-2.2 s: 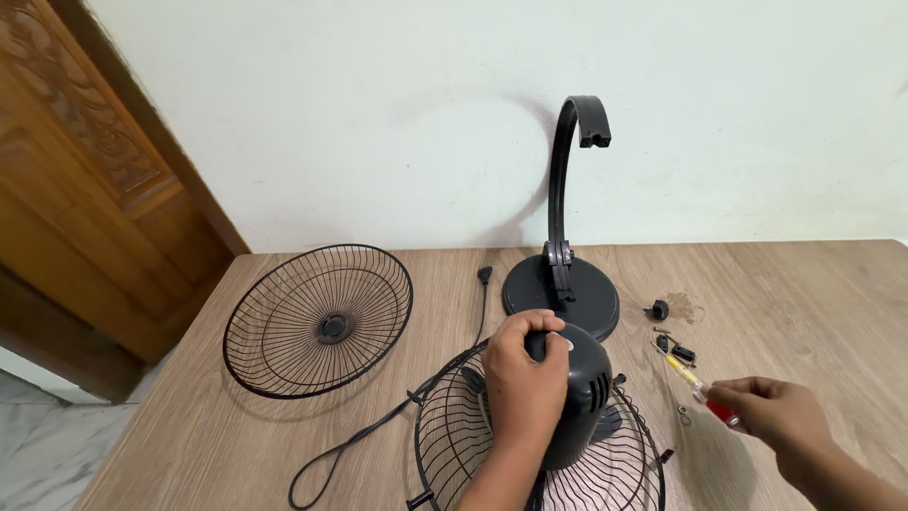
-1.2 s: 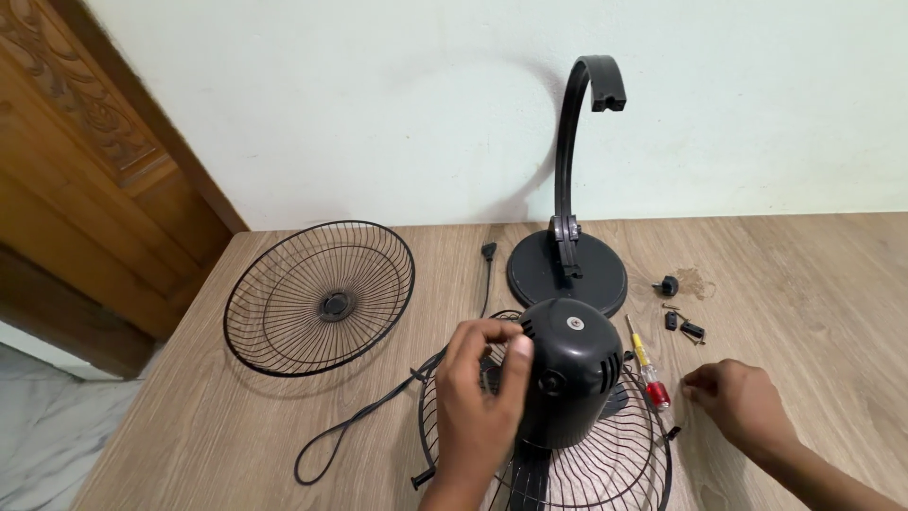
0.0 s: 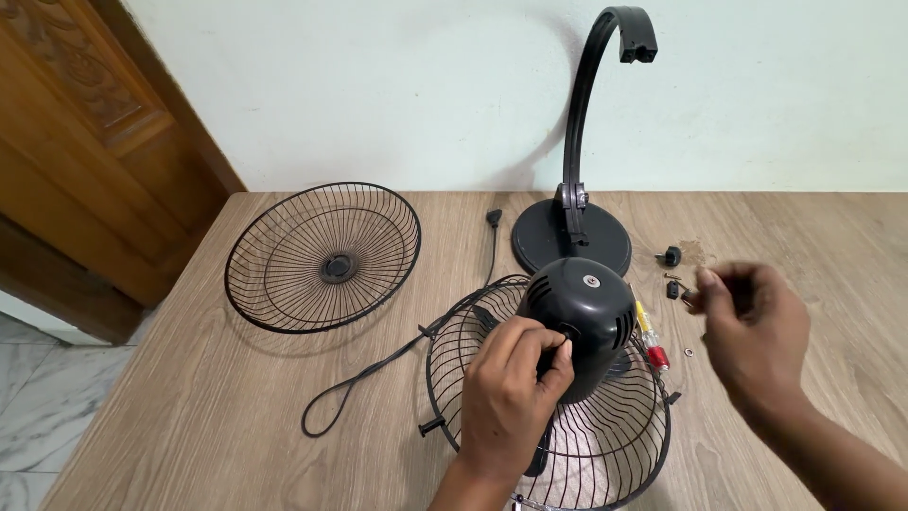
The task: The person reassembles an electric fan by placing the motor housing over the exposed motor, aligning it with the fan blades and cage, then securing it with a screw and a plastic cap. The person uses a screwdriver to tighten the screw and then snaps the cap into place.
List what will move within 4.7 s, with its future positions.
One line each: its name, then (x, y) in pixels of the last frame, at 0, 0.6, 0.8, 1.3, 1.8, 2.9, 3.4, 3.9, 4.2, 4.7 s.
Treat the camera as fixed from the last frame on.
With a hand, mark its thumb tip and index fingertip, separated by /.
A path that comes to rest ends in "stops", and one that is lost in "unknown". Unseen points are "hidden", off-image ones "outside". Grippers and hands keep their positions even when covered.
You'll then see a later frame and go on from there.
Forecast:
thin metal washer: (701, 270) (571, 340) (567, 340) hidden hidden hidden hidden hidden hidden hidden
small metal nut: (688, 351) (688, 351) (688, 351) (688, 351) (688, 351) (688, 351) (688, 351) (688, 351) (687, 356) (710, 305)
left hand: (568, 348)/(553, 346) (557, 351)/(555, 339) (556, 344)/(552, 346) (548, 334)/(543, 338) (552, 340)/(547, 343) (549, 338)/(538, 338) (553, 347)/(547, 336) (570, 343)/(555, 336) (575, 341)/(564, 332) (525, 272)/(518, 235)
right hand: (699, 281)/(702, 286) (585, 351)/(584, 347) (578, 353)/(578, 350) (569, 343)/(626, 304) (573, 342)/(615, 304) (573, 339)/(613, 303) (694, 311)/(710, 308) (697, 351)/(698, 342) (692, 362)/(698, 359) (714, 303)/(717, 317)

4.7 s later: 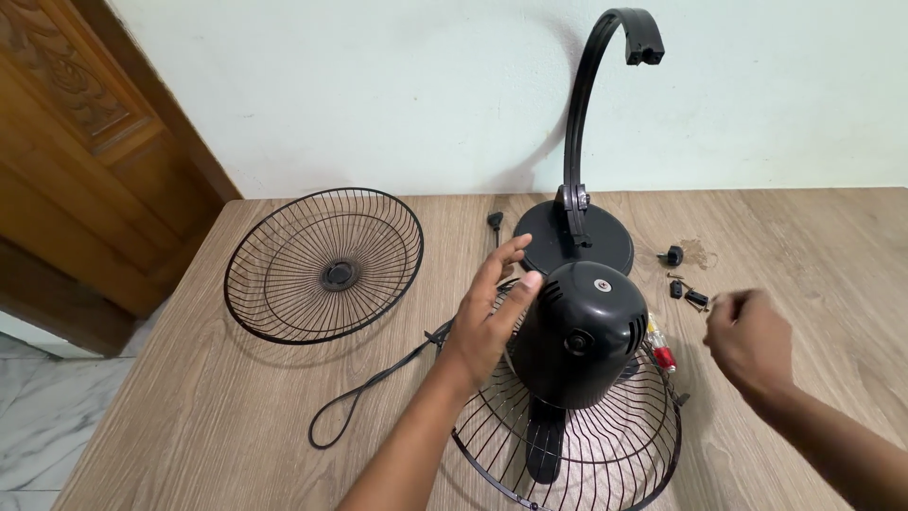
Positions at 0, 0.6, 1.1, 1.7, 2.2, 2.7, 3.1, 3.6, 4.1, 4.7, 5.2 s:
black fan motor with rear cage and cord: (579, 336) (568, 332) (566, 351) (530, 318) stops
small metal nut: (714, 301) hidden hidden (591, 250) (587, 313) (572, 315) stops
left hand: (536, 277)/(525, 238) (542, 288)/(538, 277) (606, 365)/(522, 300) (564, 301)/(484, 266) (555, 299)/(487, 266) (555, 301)/(483, 270) (554, 301)/(480, 269) (553, 301)/(478, 268) (553, 302)/(479, 268) (554, 303)/(481, 268) (534, 347)/(489, 250)
right hand: (716, 299)/(720, 313) (643, 313)/(626, 306) (636, 304)/(613, 304) (594, 246)/(583, 254) (590, 321)/(589, 310) (574, 327)/(575, 309) (571, 325)/(578, 311) (568, 322)/(573, 311) (572, 329)/(580, 310) (569, 326)/(574, 313) (571, 335)/(578, 307)

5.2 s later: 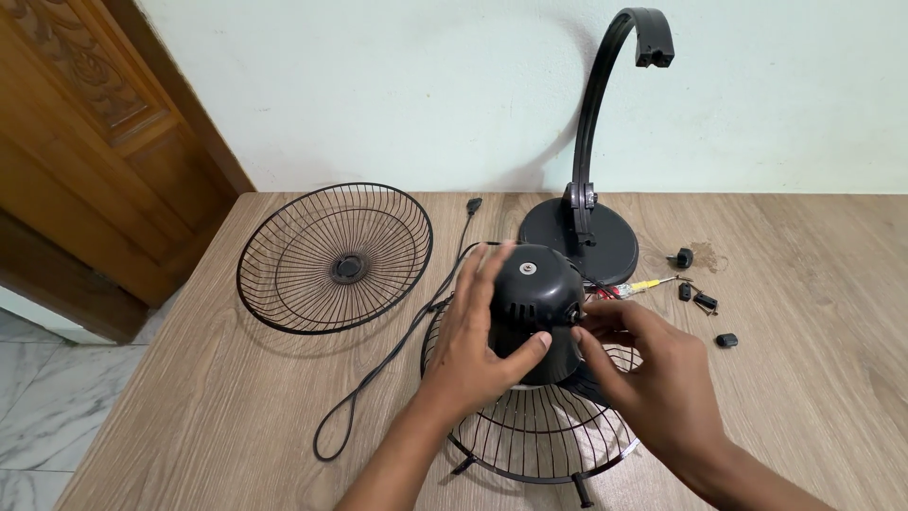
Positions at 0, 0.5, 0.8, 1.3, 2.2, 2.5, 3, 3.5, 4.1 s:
left hand: (541, 348)/(499, 249) (546, 344)/(533, 269) stops

